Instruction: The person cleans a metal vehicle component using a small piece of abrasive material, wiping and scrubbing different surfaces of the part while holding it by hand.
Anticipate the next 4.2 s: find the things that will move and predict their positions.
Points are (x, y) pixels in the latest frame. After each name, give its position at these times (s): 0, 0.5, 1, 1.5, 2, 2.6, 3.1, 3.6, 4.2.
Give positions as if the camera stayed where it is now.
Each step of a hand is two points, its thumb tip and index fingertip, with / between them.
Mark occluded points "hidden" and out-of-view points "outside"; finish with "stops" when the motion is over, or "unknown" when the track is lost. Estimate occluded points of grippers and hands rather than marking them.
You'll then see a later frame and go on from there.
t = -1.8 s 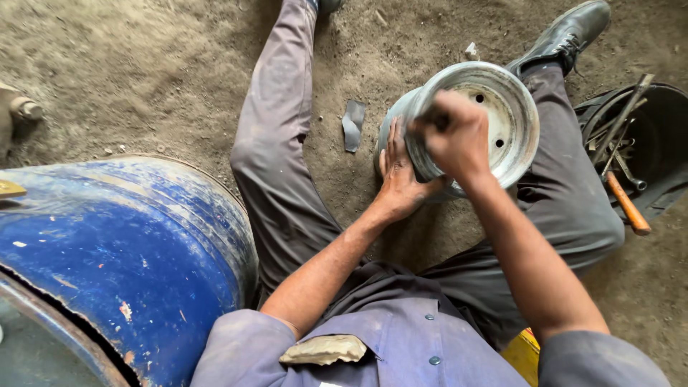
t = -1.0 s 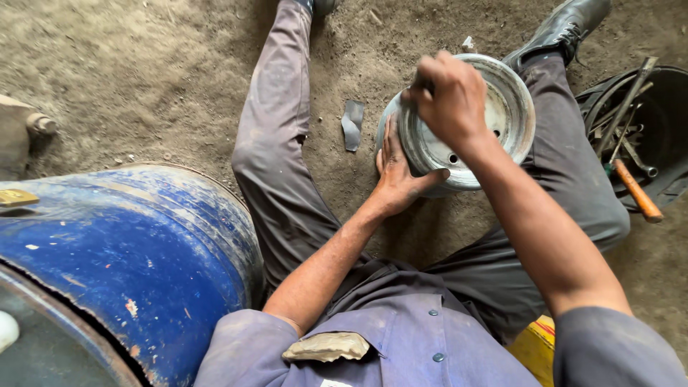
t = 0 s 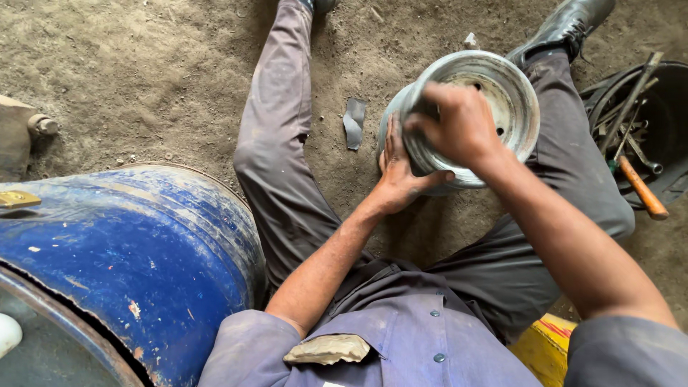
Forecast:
silver metal wheel rim: (467, 121) (468, 122) (467, 124) (469, 124) (469, 123) (470, 126) (468, 125) (472, 128) (475, 145)
dark piece of sandpaper: (426, 112) (432, 119) (435, 86) (445, 76) (450, 78) (434, 109) (427, 81) (479, 51) (517, 101)
left hand: (449, 180)/(390, 115) (447, 181)/(388, 114) (448, 181)/(389, 113) (449, 182)/(391, 113) (450, 182)/(390, 112) (451, 182)/(390, 112) (451, 181)/(392, 111) (453, 180)/(397, 111) (487, 113)/(470, 61)
right hand: (409, 116)/(426, 107) (415, 128)/(428, 114) (415, 94)/(436, 89) (425, 85)/(448, 81) (425, 86)/(450, 83) (417, 110)/(434, 102) (411, 90)/(431, 85) (463, 48)/(491, 49) (504, 92)/(532, 93)

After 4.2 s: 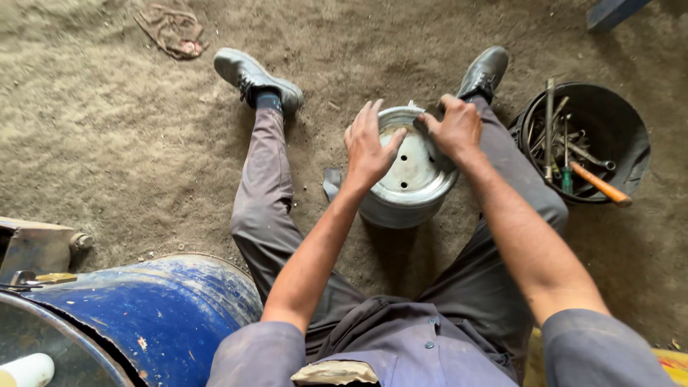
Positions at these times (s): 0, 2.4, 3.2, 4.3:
silver metal wheel rim: (405, 161) hidden (420, 141) (423, 121)
dark piece of sandpaper: (431, 118) hidden (475, 190) (488, 100)

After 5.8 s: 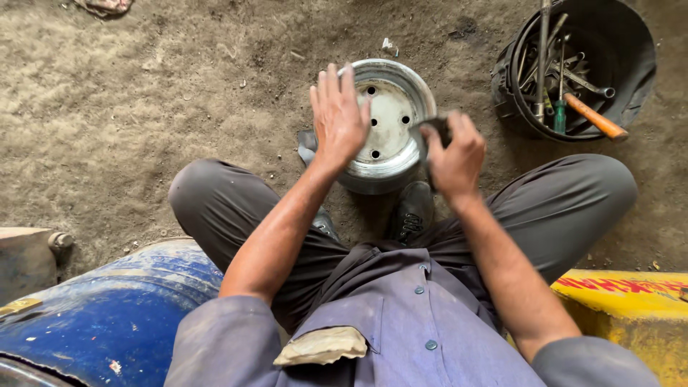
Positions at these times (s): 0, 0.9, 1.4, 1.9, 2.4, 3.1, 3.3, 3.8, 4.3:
dark piece of sandpaper: (432, 137) (442, 115) (448, 119) (439, 138) (405, 73) (411, 68) (439, 102) (436, 95) (414, 67)
left hand: (366, 99)/(348, 65) (397, 134)/(389, 111) (395, 131)/(387, 110) (396, 128)/(385, 106) (392, 129)/(379, 99) stops
right hand: (424, 125)/(434, 125) (437, 104)/(446, 107) (440, 108)/(449, 108) (431, 134)/(440, 125) (410, 71)/(423, 62) (407, 73)/(424, 63) (424, 92)/(442, 87) (423, 90)/(442, 81) (406, 75)/(422, 64)

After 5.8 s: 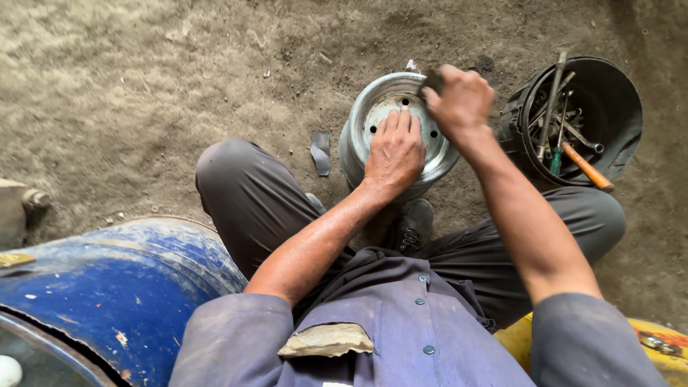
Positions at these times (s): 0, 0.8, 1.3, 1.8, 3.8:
silver metal wheel rim: (402, 133) (404, 134) (402, 136) (403, 136) (459, 127)
dark piece of sandpaper: (431, 86) (461, 117) (453, 113) (438, 90) hidden
left hand: (417, 140)/(410, 120) (418, 143)/(412, 118) (419, 145)/(413, 121) (416, 142)/(410, 115) (497, 197)/(490, 188)
right hand: (429, 91)/(444, 85) (452, 113)/(463, 112) (448, 114)/(463, 109) (429, 96)/(447, 90) (494, 122)/(509, 99)

